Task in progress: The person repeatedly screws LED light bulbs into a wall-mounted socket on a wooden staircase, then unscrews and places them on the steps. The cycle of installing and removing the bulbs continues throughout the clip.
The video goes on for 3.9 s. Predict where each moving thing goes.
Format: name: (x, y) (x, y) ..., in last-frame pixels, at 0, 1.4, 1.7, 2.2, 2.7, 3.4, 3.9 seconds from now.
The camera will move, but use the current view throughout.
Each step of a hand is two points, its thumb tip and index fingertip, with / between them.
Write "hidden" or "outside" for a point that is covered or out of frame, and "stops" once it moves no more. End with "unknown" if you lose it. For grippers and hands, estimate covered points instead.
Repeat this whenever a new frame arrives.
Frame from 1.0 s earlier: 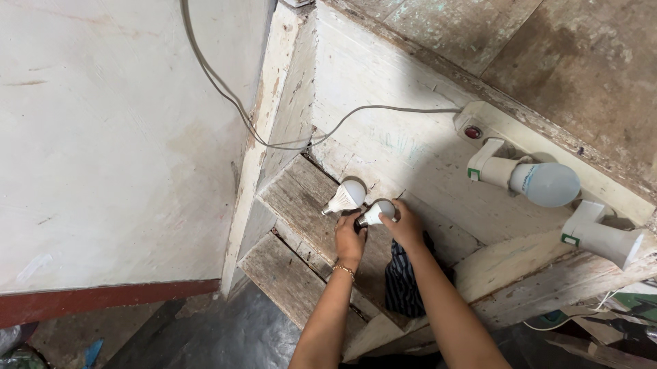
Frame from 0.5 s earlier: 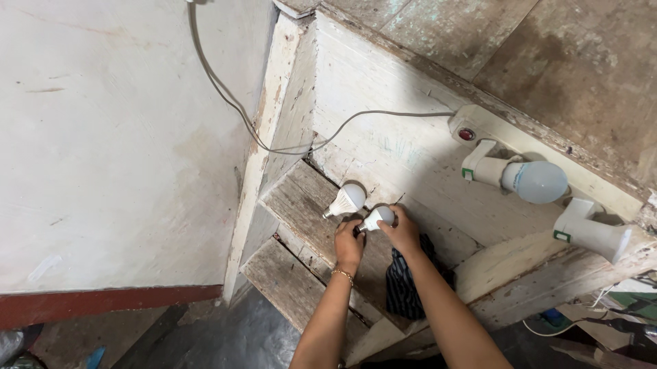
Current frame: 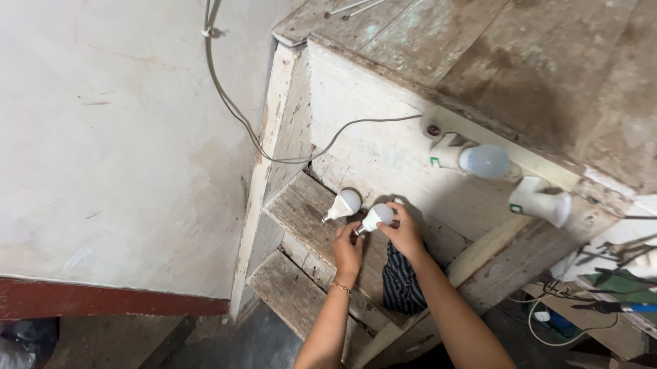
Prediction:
white LED light bulb: (377, 217) (639, 202) (615, 192) (606, 194) (620, 201) (607, 199) (614, 207)
left hand: (364, 236)/(359, 222) (562, 217)/(574, 185) (542, 205)/(553, 168) (539, 203)/(552, 174) stops
right hand: (377, 223)/(388, 202) (623, 224)/outside (599, 214)/(649, 174) (586, 217)/(639, 176) (599, 223)/(637, 174) (607, 212)/(629, 193) (600, 238)/(619, 176)

